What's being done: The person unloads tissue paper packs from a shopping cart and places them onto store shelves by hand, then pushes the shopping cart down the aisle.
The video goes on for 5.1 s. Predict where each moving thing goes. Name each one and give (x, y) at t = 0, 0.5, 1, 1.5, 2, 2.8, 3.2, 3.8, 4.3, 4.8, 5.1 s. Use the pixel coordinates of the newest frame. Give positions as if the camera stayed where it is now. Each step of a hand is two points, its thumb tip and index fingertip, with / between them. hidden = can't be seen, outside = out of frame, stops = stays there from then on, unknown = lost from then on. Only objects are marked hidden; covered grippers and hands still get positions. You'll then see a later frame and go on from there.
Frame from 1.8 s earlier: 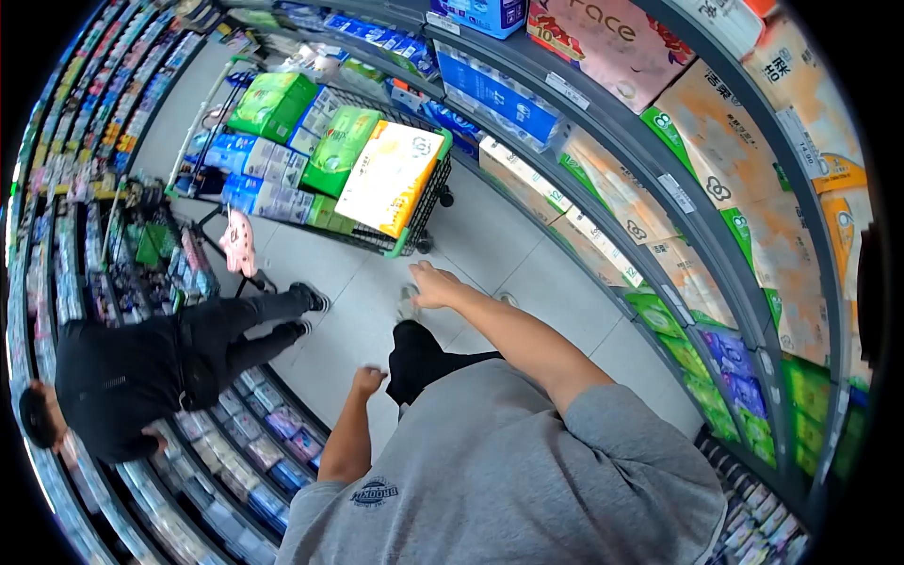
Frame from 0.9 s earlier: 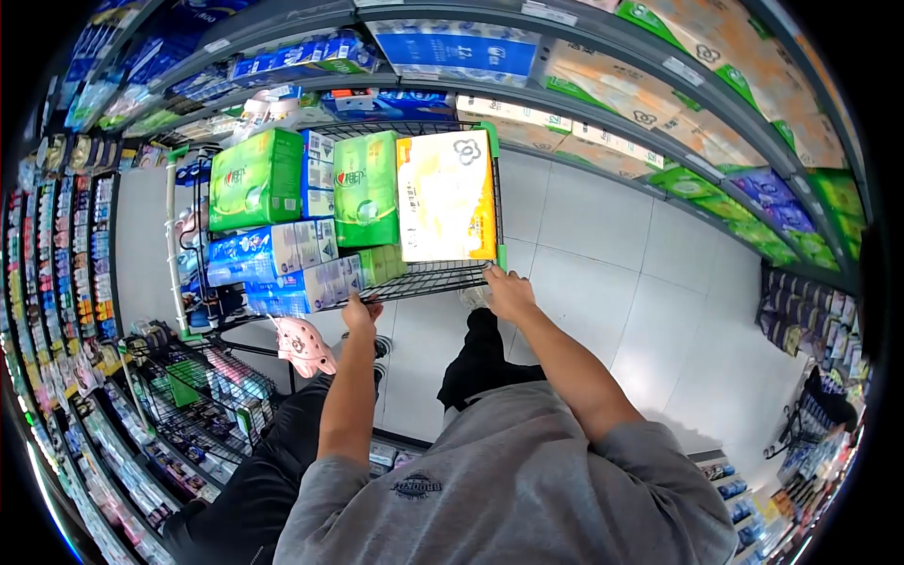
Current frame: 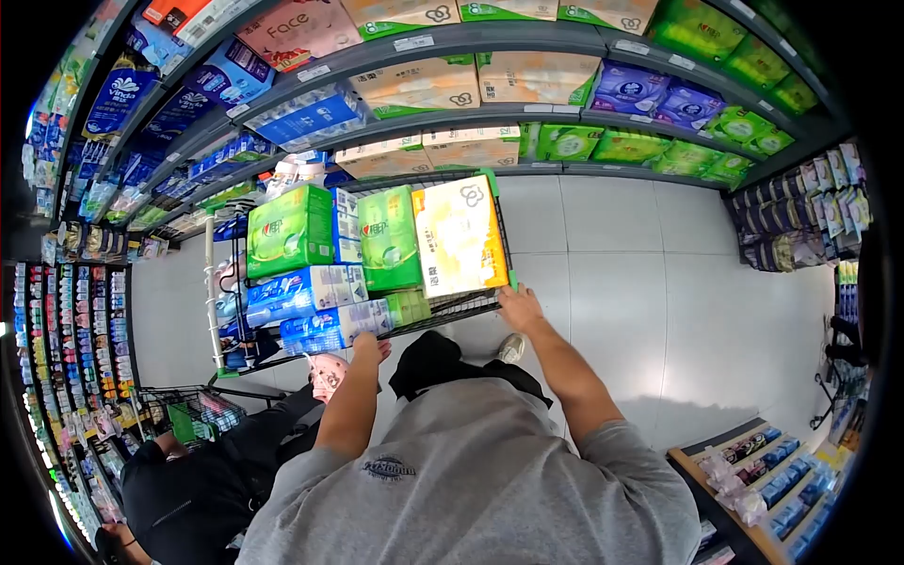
wire shopping cart with green trim: (362, 264) (421, 234) (475, 208) (463, 215) (452, 215) (488, 205) stops
blue Vinda tissue pack: (307, 292) (307, 292) (307, 292) (307, 292) (307, 292) (392, 256) (398, 192) (634, 29) outside hidden hidden
left hand: (366, 334)/(374, 335) (445, 294)/(453, 300) (524, 251)/(527, 267) (516, 245)/(523, 262) (501, 225)/(490, 229) (340, 282)/(340, 283) (264, 256)/(267, 237) (492, 15)/outside outside unknown
right hand: (499, 313)/(503, 302) (572, 252)/(574, 244) (621, 211)/(619, 202) (619, 200)/(617, 191) (622, 183)/(624, 183) (437, 257)/(402, 215) (427, 139)/(396, 77) unknown

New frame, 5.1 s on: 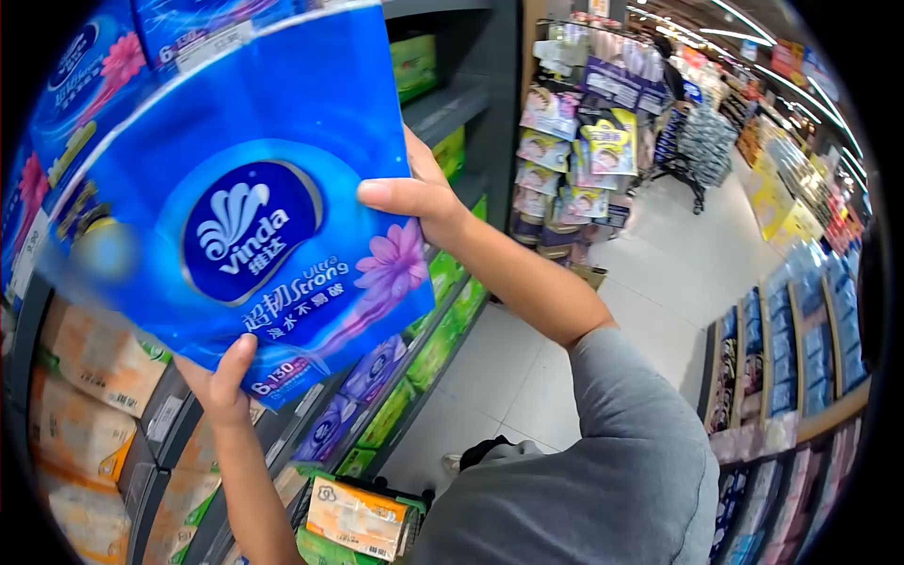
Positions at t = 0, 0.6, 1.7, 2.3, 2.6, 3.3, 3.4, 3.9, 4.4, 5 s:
blue Vinda tissue pack: (254, 212) (305, 97) (246, 137) (232, 173) stops
blue Vinda tissue pack: outside outside outside outside outside outside outside outside outside (144, 533)
left hand: (241, 335)/(196, 287) (302, 173)/(276, 151) (239, 180)/(205, 175) (485, 495)/(485, 501) (524, 525)/(524, 524) outside outside outside outside outside
right hand: (360, 189)/(338, 105) (366, 108)/(357, 85) (279, 149)/(282, 143) (424, 365)/(424, 360) (434, 353)/(432, 347) outside outside outside outside unknown

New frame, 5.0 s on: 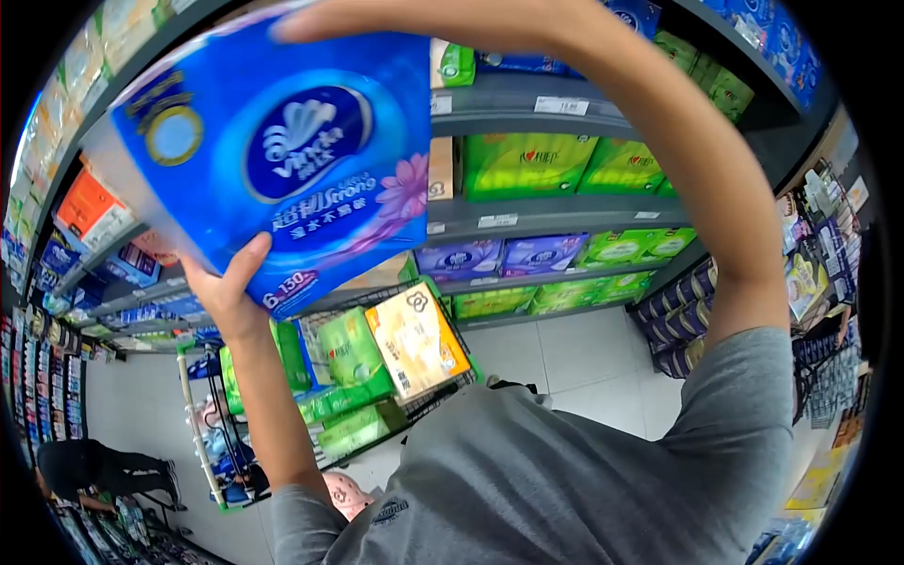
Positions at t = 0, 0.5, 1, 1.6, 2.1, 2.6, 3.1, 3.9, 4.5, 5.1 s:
blue Vinda tissue pack: (282, 155) (536, 20) (546, 38) stops
wide green tissue pack: (261, 364) (261, 364) (261, 364) (261, 364) (261, 364) (261, 364) (258, 375) (299, 374) (418, 321) (665, 297)
left hand: (261, 236)/(204, 191) (507, 72)/(495, 48) (536, 57)/(502, 28) (531, 32)/(508, 36) (376, 355)/(376, 365) (262, 444)/(264, 448) (218, 414)/(221, 414) (277, 423)/(287, 414) (377, 389)/(357, 341) (658, 328)/(649, 281)
right hand: (328, 17)/outside (611, 55)/(622, 20) (583, 75)/(592, 46) (569, 72)/(590, 72) (469, 290)/(483, 295) (354, 351)/(364, 350) (261, 381)/(282, 373) (299, 346)/(313, 347) (478, 325)/(472, 311) (705, 319)/(689, 310)

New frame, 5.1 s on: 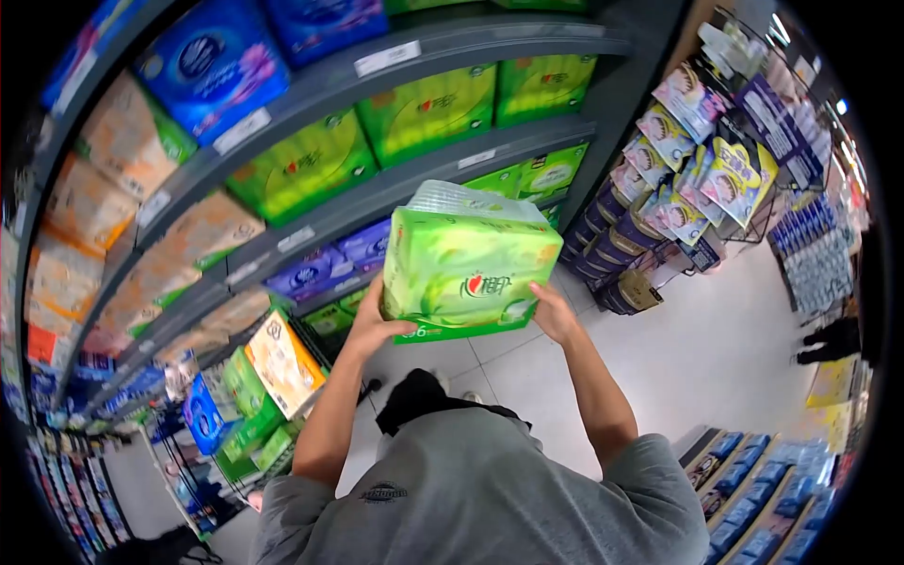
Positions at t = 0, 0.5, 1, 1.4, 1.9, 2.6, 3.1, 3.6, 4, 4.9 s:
wide green tissue pack: (470, 266) (607, 66) outside outside stops
left hand: (415, 329)/(398, 266) (564, 101)/(533, 33) (481, 2)/outside outside (458, 6)/outside (491, 8)/outside (471, 401)/(460, 405) (448, 521)/(454, 523) (353, 493)/(342, 491) (186, 461)/(184, 463)
right hand: (531, 284)/(516, 272) (669, 118)/(663, 102) outside outside (525, 2)/outside (532, 21)/(531, 15) (563, 291)/(563, 290) (435, 342)/(444, 341) (274, 438)/(276, 435) (188, 433)/(200, 427)

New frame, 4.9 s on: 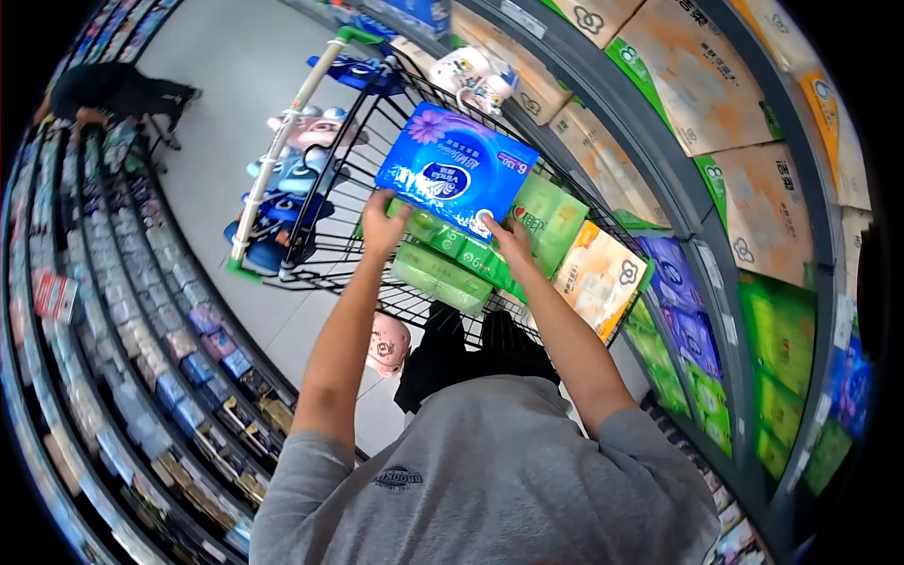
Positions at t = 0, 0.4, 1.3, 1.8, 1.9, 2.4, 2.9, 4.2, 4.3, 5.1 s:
blue Vinda tissue pack: (455, 169) (458, 187) (497, 241) (496, 267) (506, 274) (661, 289) (788, 294) hidden hidden (838, 428)
left hand: (407, 205)/(392, 192) (396, 202)/(383, 194) (466, 166)/(459, 169) (470, 246)/(454, 231) (487, 271)/(463, 249) (605, 341)/(613, 290) (728, 435)/(753, 369) unknown
right hand: (485, 216)/(492, 220) (491, 221)/(499, 229) (487, 281)/(489, 286) (530, 319)/(523, 310) (556, 332)/(546, 322) (746, 428)/(783, 369) (739, 498)/(788, 423) (804, 499)/(812, 499) unknown

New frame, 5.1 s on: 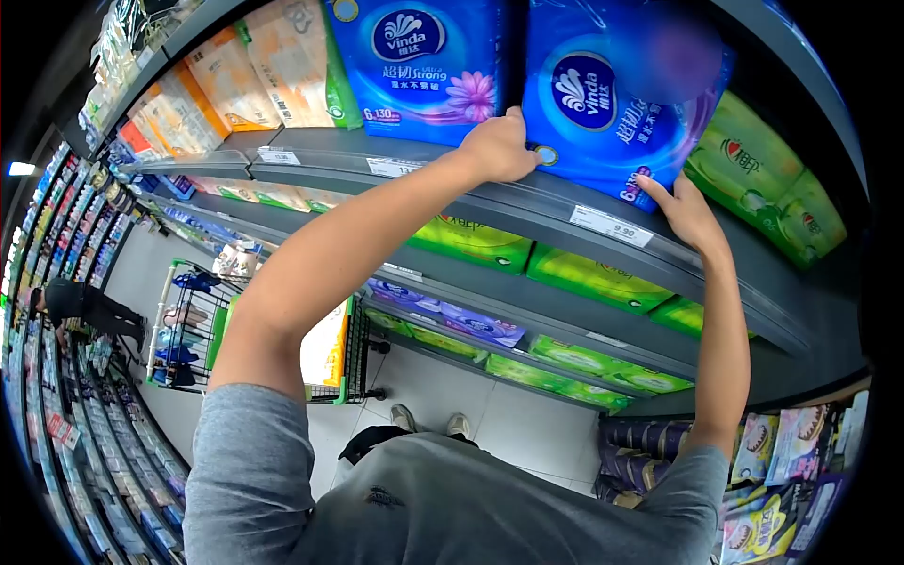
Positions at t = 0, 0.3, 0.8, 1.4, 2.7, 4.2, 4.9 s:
blue Vinda tissue pack: (621, 102) (586, 91) (587, 87) (571, 104) stops
square green tissue pack: (256, 306) (256, 306) (256, 306) (256, 306) (250, 326) (227, 316) (367, 355)
left hand: (543, 164)/(511, 116) (516, 152)/(485, 100) (494, 152)/(482, 126) (227, 391)/(229, 386) (234, 336)/(238, 340) (180, 315)/(206, 309) (300, 376)/(316, 335)
right hand: (642, 176)/(656, 173) (612, 158)/(644, 179) (592, 152)/(622, 171) (294, 393)/(302, 390) (244, 331)/(259, 344) (225, 350)/(250, 329) (425, 367)/(451, 336)

